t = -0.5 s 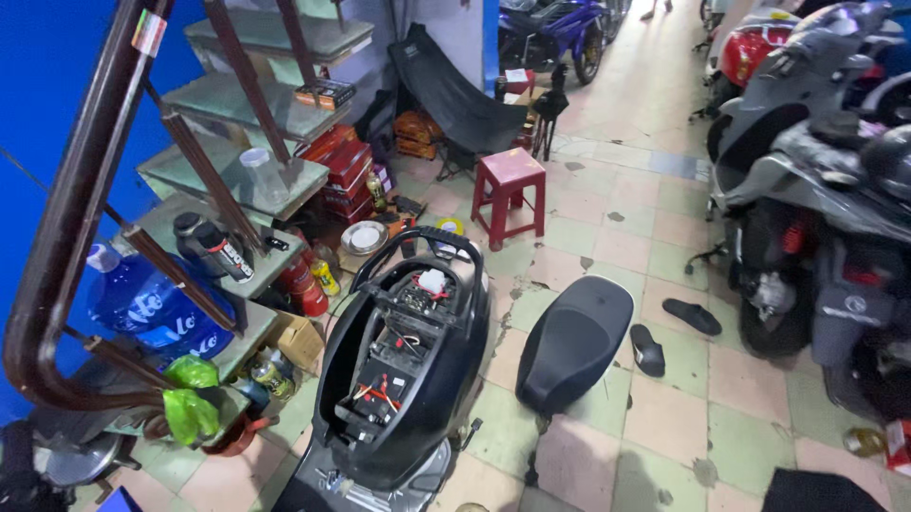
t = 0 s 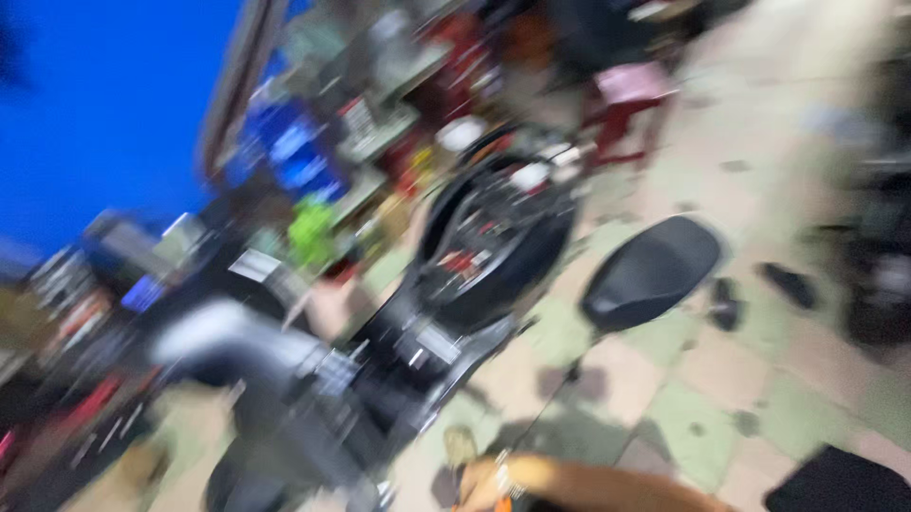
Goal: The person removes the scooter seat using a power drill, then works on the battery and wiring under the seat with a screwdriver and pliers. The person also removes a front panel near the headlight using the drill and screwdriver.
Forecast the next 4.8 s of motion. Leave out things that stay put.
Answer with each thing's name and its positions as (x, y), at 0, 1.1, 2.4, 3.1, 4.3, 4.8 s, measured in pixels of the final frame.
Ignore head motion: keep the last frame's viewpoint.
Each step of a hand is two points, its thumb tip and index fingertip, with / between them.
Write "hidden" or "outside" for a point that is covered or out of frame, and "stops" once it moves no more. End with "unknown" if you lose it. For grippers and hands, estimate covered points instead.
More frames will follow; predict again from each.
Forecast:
orange-handled screwdriver: (503, 495) (329, 466) (317, 435) (338, 440) (213, 373) (254, 337)
left hand: (381, 485)/(389, 483) (286, 423)/(300, 425) (326, 405)/(335, 406) (315, 411)/(332, 422) (191, 390)/(206, 380) (264, 342)/(268, 352)
right hand: (450, 502)/(447, 498) (307, 495)/(320, 456) (279, 459)/(292, 435) (304, 465)/(321, 442) (179, 377)/(206, 377) (214, 346)/(246, 333)

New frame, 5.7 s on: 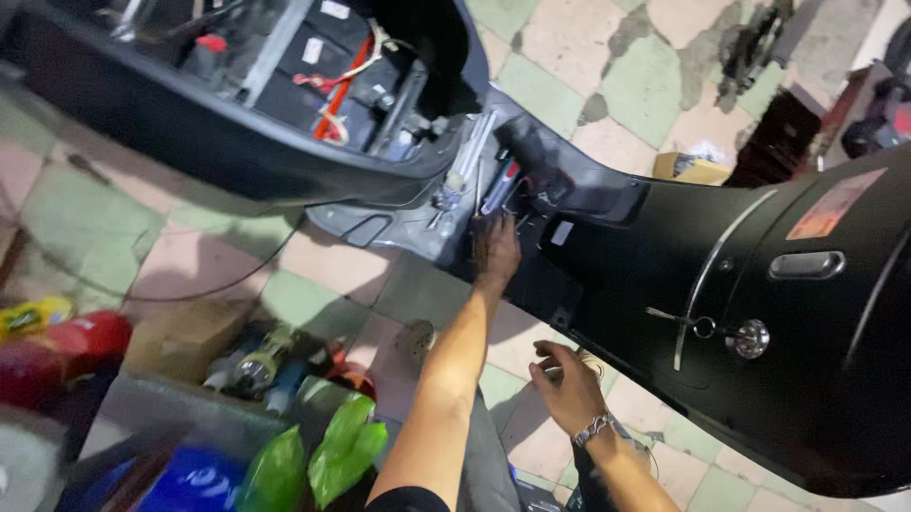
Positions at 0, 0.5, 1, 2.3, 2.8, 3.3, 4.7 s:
black and red cordless drill: (538, 162) (538, 162) (543, 174) (809, 280) outside outside outside
left hand: (509, 224)/(504, 203) (529, 212)/(524, 208) (520, 221)/(514, 219) (821, 250)/(803, 234) (785, 251)/(758, 229) outside (775, 258)/(772, 262)
right hand: (533, 366)/(537, 343) (558, 389)/(560, 368) (555, 387)/(554, 365) (840, 328)/(838, 317) outside outside outside

